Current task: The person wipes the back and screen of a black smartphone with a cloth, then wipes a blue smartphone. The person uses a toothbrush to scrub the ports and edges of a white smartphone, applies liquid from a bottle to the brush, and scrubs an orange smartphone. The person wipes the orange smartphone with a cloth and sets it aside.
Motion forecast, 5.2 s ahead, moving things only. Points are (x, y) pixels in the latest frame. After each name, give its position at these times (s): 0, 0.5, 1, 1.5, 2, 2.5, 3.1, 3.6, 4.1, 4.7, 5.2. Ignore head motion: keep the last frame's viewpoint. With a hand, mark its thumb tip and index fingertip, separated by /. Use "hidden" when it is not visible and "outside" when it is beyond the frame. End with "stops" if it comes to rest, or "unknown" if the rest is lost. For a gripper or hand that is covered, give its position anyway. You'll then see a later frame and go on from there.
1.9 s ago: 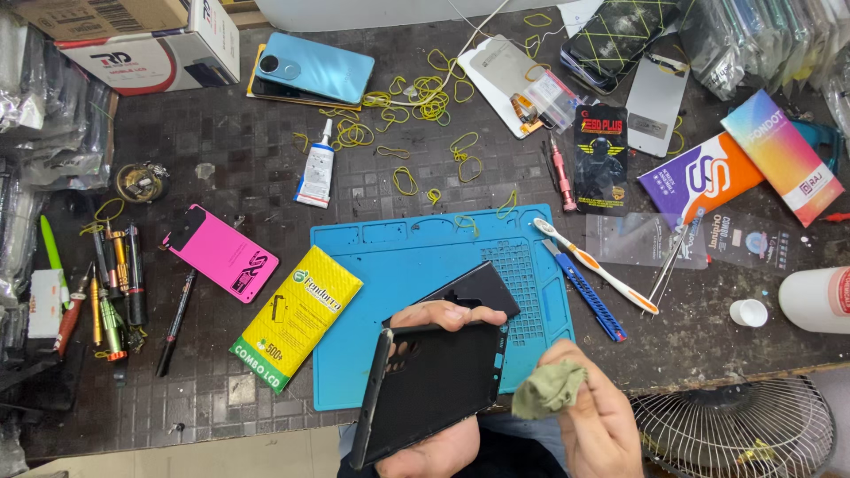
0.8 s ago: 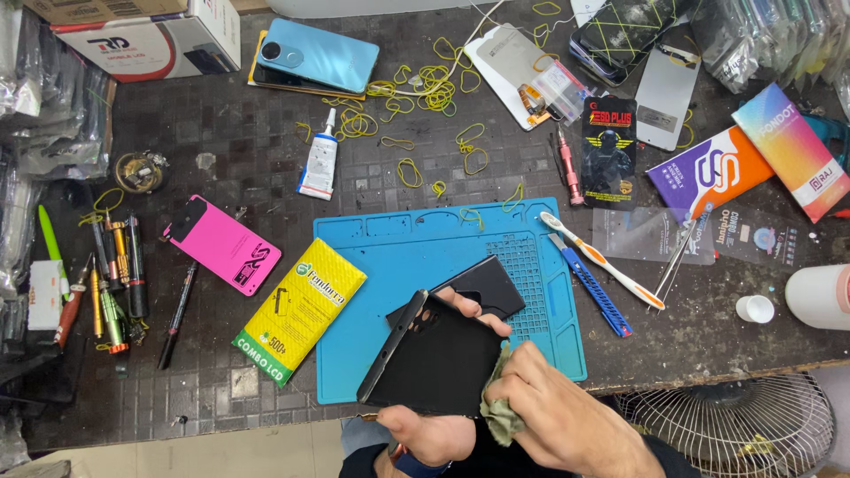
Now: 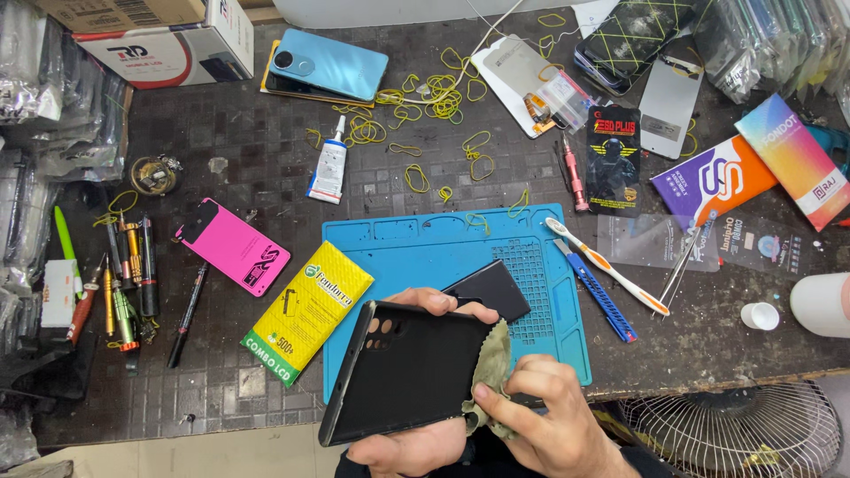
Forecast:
black phone case with gold ring: (405, 372) (423, 321) (402, 314) (419, 312) (449, 329) (451, 346) (437, 342) (524, 303) (491, 329) (539, 302) (499, 353)
olive green cleaning cloth: (490, 378) (490, 407) (489, 389) (477, 404) (501, 431) (542, 422) (559, 430) (509, 323) (482, 445) (494, 316) (472, 469)
left hand: (350, 456)/(408, 300) (357, 350)/(411, 258) (328, 341)/(372, 252) (350, 338)/(413, 254) (384, 364)/(459, 266) (373, 388)/(449, 271) (339, 371)/(458, 282) (473, 321)/(544, 316) (419, 289)/(522, 275) (476, 316)/(552, 315) (431, 281)/(549, 289)
right hand: (499, 414)/(479, 389) (491, 424)/(482, 395) (470, 395)/(479, 385) (489, 425)/(476, 399) (499, 448)/(499, 425) (571, 425)/(523, 392) (565, 447)/(590, 428) (507, 347)/(520, 351) (506, 471)/(511, 464) (497, 349)/(512, 347) outside

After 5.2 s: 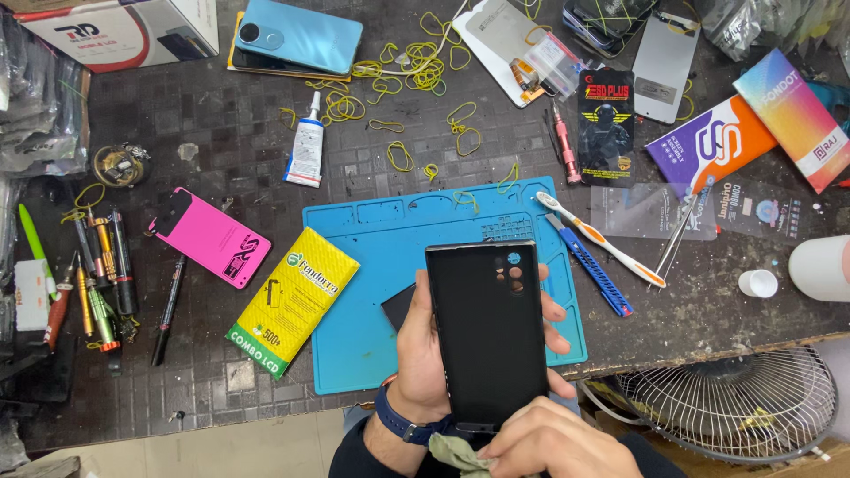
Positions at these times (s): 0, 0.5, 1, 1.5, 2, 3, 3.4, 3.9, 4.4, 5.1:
black phone case with gold ring: (489, 335) (519, 294) (464, 313) (498, 328) (458, 304) (428, 311) (392, 313) (317, 319) (379, 305) (390, 287)
olive green cleaning cloth: (460, 454) (467, 326) (497, 297) (525, 270) (489, 365) (562, 405) (694, 164) stops
blue-gray smartphone with black screen: (398, 308) (398, 308) (398, 308) (398, 308) (398, 308) (398, 308) (398, 308) (432, 315) (526, 293) (492, 322)
left hand: (417, 264)/(539, 268) (445, 287)/(526, 284) (387, 267)/(501, 244) (455, 306)/(509, 261) (397, 296)/(467, 244) (352, 282)/(447, 240) (316, 282)/(406, 241) (226, 308)/(312, 244) (311, 276)/(376, 243) (423, 294)/(482, 254)
right hand: (508, 465)/(513, 463) (480, 349)/(500, 366) outside (530, 282)/(539, 258) (507, 389)/(502, 358) (565, 376)/(542, 355) (534, 316)/(560, 245) (468, 346)/(433, 274) (557, 335)/(511, 256) (524, 284)/(472, 300)

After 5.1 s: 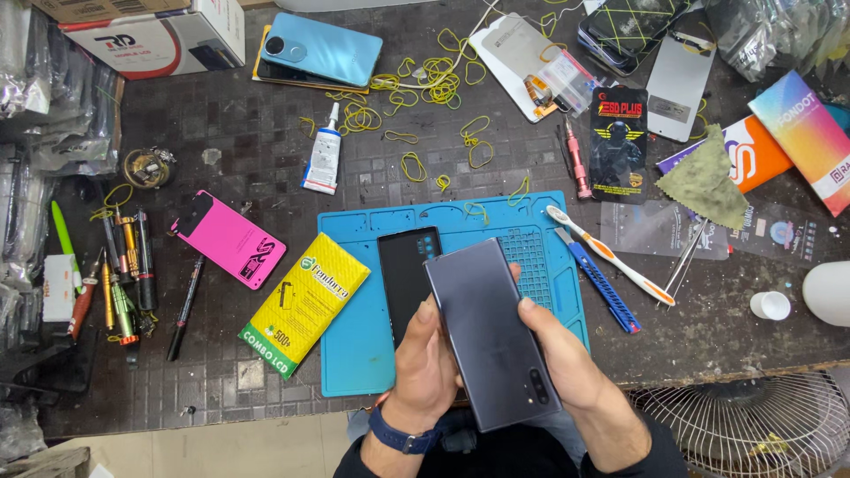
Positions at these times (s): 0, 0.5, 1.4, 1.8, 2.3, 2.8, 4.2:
olive green cleaning cloth: (705, 181) (684, 176) (596, 204) (510, 260) (475, 307) (459, 389) (483, 400)
blue-gray smartphone with black screen: (491, 333) (485, 321) (477, 365) (470, 365) (468, 357) (452, 325) (463, 341)
left hand: (425, 304)/(484, 267) (423, 276)/(491, 252) (422, 291)/(519, 288) (406, 283)/(512, 284) (422, 271)/(505, 272) (408, 262)/(483, 255) (415, 273)/(493, 266)
right hand: (526, 297)/(475, 312) (661, 202)/(710, 171) (607, 211)/(601, 181) (527, 304)/(516, 281) (496, 392)/(477, 343) (491, 439)/(474, 405) (508, 456)/(488, 435)

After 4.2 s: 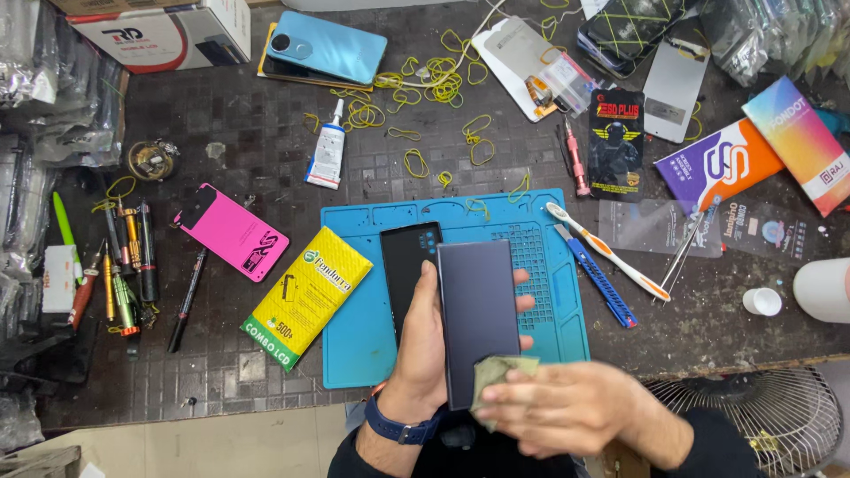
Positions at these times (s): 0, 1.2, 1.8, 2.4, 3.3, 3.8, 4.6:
black phone case with gold ring: (405, 279) (405, 279) (405, 279) (430, 296) (463, 255) (461, 320) (446, 324)
olive green cleaning cloth: (495, 382) (789, 139) stops
blue-gray smartphone with black screen: (478, 323) (509, 317) (642, 341) (616, 319) (498, 320) (493, 312) (468, 311)
left hand: (425, 261)/(502, 257) (435, 307)/(494, 251) (569, 395)/(543, 304) (402, 289)/(395, 295) (412, 276)/(463, 229) (420, 277)/(471, 239) (397, 263)/(441, 223)
right hand: (514, 444)/(495, 423) (539, 378)/(546, 289) (619, 394)/(644, 267) (571, 370)/(624, 271) (486, 362)/(529, 293) (476, 354)/(527, 291) (539, 362)/(524, 336)

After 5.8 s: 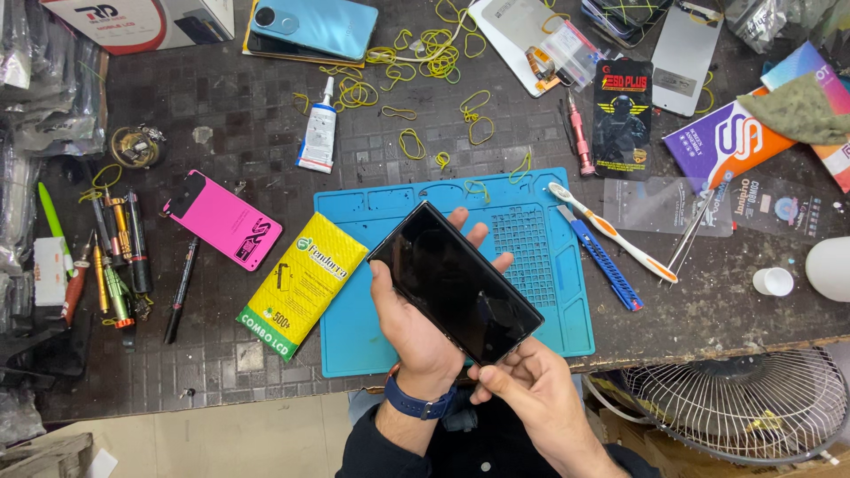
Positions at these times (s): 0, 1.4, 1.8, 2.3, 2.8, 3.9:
black phone case with gold ring: (418, 309) (492, 311) (495, 309) (478, 313) (484, 303) (465, 301)
blue-gray smartphone with black screen: (456, 284) (513, 310) (494, 311) (476, 314) (481, 305) (464, 302)
left hand: (372, 264)/(432, 210) (448, 273)/(486, 220) (483, 271)/(453, 236) (426, 263)/(503, 258) (456, 265)/(515, 273) (401, 252)/(499, 252)
right hand: (484, 367)/(482, 357) (508, 396)/(513, 293) (543, 336)/(511, 310) (517, 333)/(548, 296) (504, 340)/(495, 314) (641, 443)/(573, 428)

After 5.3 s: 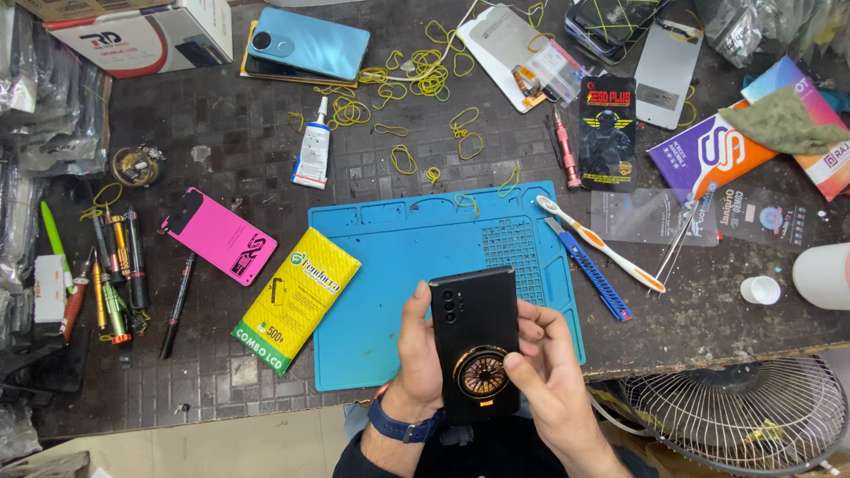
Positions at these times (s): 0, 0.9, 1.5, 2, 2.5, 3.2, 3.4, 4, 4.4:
black phone case with gold ring: (477, 344) (460, 330) (456, 299) (457, 301) (447, 308) (443, 308) (440, 312) stops
olive green cleaning cloth: (784, 122) (784, 122) (758, 117) (801, 99) (390, 260) (392, 277) (393, 283) (401, 291) (399, 284)
blue-gray smartphone with black screen: (477, 344) (460, 330) (456, 299) (457, 301) (447, 308) (443, 308) (440, 312) stops
left hand: (420, 282)/(519, 302) (406, 277)/(501, 294) (401, 243)/(494, 251) (404, 242)/(496, 255) (409, 249)/(472, 249) (404, 249)/(460, 245) stops
right hand: (509, 359)/(518, 312) (472, 341)/(501, 297) (733, 160)/(783, 130) (808, 128)/(811, 126) (441, 261)/(436, 244) (443, 276)/(437, 264) (438, 285)/(427, 268) (427, 283)/(431, 272) (427, 290)/(428, 273)

